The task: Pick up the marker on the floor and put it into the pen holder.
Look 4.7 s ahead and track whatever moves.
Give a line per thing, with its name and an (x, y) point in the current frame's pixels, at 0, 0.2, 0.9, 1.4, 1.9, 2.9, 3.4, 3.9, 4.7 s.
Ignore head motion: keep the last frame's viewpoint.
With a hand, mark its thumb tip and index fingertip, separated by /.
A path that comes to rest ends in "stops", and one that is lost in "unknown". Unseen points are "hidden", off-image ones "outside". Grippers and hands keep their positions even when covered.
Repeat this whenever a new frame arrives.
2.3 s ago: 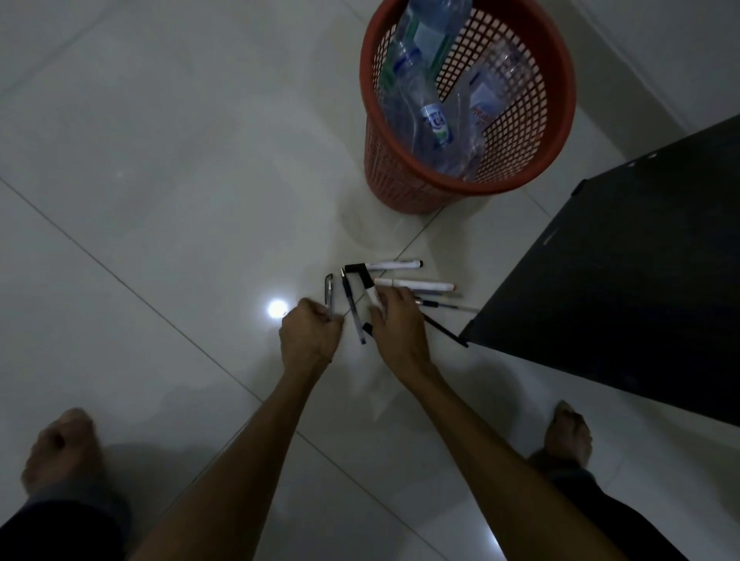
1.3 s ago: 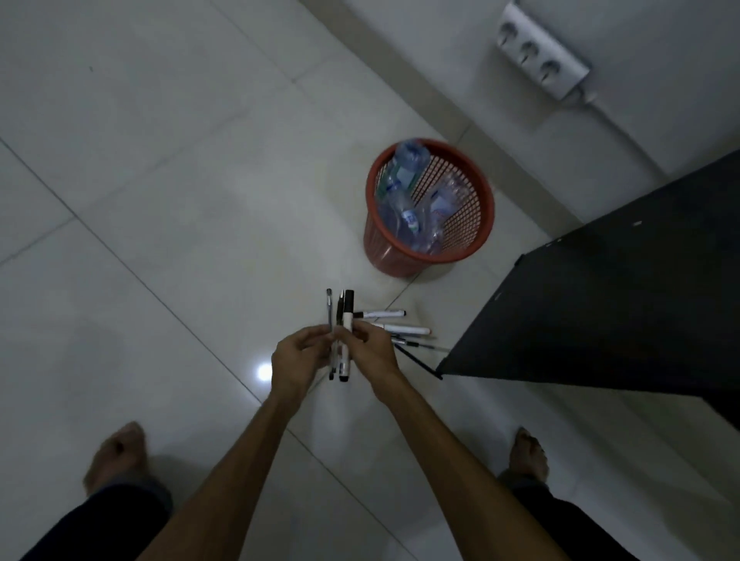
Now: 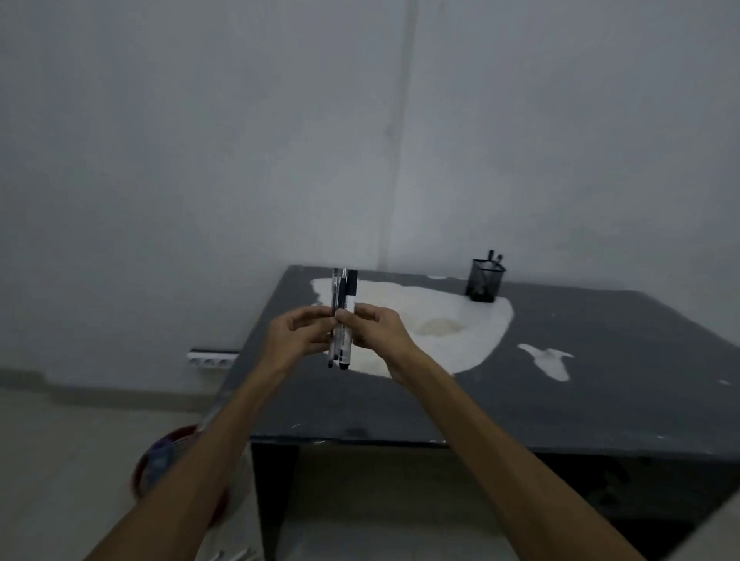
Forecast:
bunch of two pens and a black-capped marker: (343, 318) (431, 294) (506, 231) (503, 241) (497, 259) (492, 264) hidden hidden hidden
left hand: (335, 324)/(333, 314) (411, 306)/(412, 299) (495, 236)/(494, 231) (495, 243)/(492, 240) (485, 254)/(484, 247) (297, 326)/(281, 311) (69, 434)/(46, 425) (83, 537)/(67, 536) outside
right hand: (339, 315)/(335, 316) (421, 299)/(416, 302) (496, 234)/(496, 237) (496, 243)/(497, 242) (495, 258)/(509, 252) (326, 324)/(333, 313) (79, 417)/(99, 398) (117, 525)/(132, 511) outside

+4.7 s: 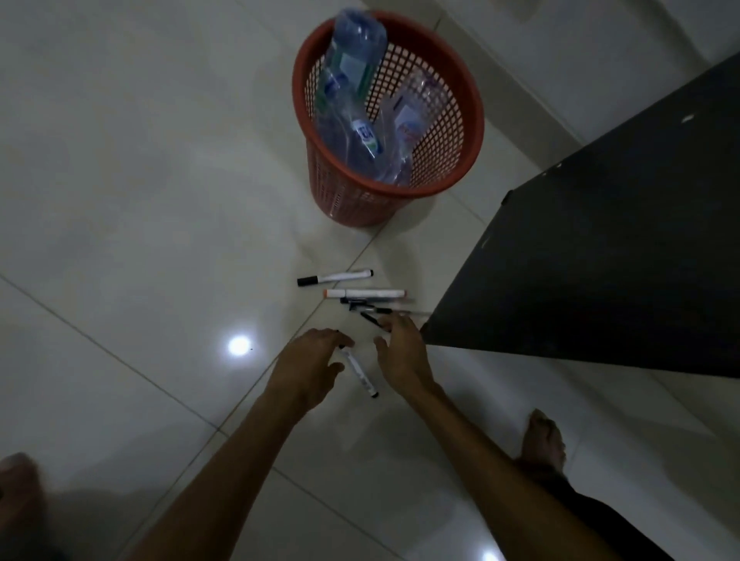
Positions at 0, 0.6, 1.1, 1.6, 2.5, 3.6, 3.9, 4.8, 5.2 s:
bunch of a white marker and thin black pens: (370, 335) (372, 336) (344, 319) (336, 318) hidden hidden hidden hidden hidden
left hand: (342, 364)/(351, 341) (330, 383)/(345, 366) (318, 339)/(318, 332) (313, 330)/(309, 314) unknown
right hand: (378, 338)/(379, 322) (385, 339)/(399, 308) (374, 321)/(376, 313) (340, 313)/(341, 308) unknown

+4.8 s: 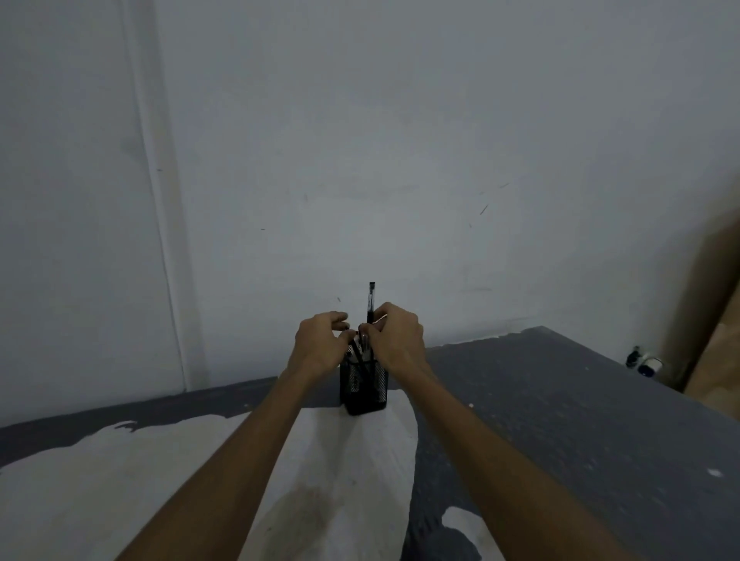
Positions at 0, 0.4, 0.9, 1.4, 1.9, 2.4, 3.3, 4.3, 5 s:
bunch of a white marker and thin black pens: (365, 339) (362, 358) (362, 358) (362, 358) hidden hidden hidden hidden hidden
left hand: (350, 330)/(343, 314) (337, 333)/(329, 316) (191, 477)/(176, 436) unknown
right hand: (364, 324)/(374, 319) (366, 338)/(380, 335) (294, 443)/(303, 429) unknown

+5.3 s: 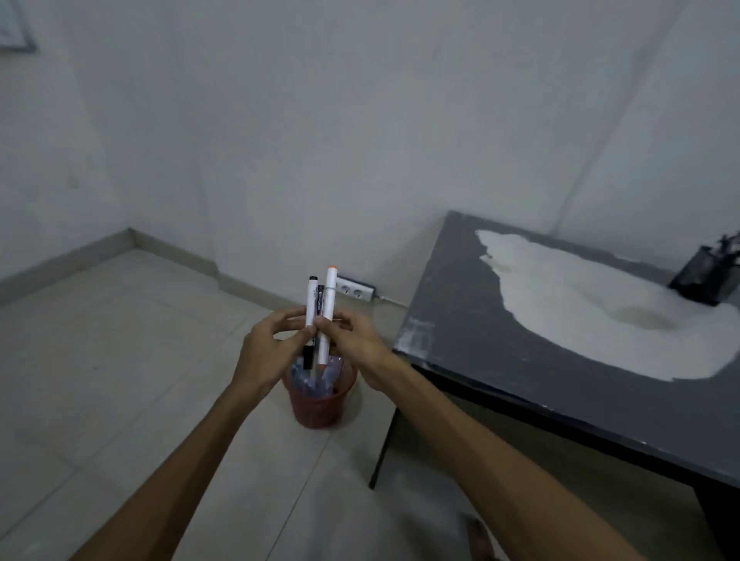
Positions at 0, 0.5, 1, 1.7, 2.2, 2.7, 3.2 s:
bunch of an orange-tipped marker, black-capped marker and pen: (320, 320) (521, 261) (705, 271) outside outside outside outside
left hand: (314, 325)/(309, 309) (525, 265)/(519, 260) (715, 269)/(707, 261) outside outside outside outside
right hand: (316, 322)/(317, 321) (528, 258)/(516, 259) (719, 265)/(702, 266) outside outside outside outside

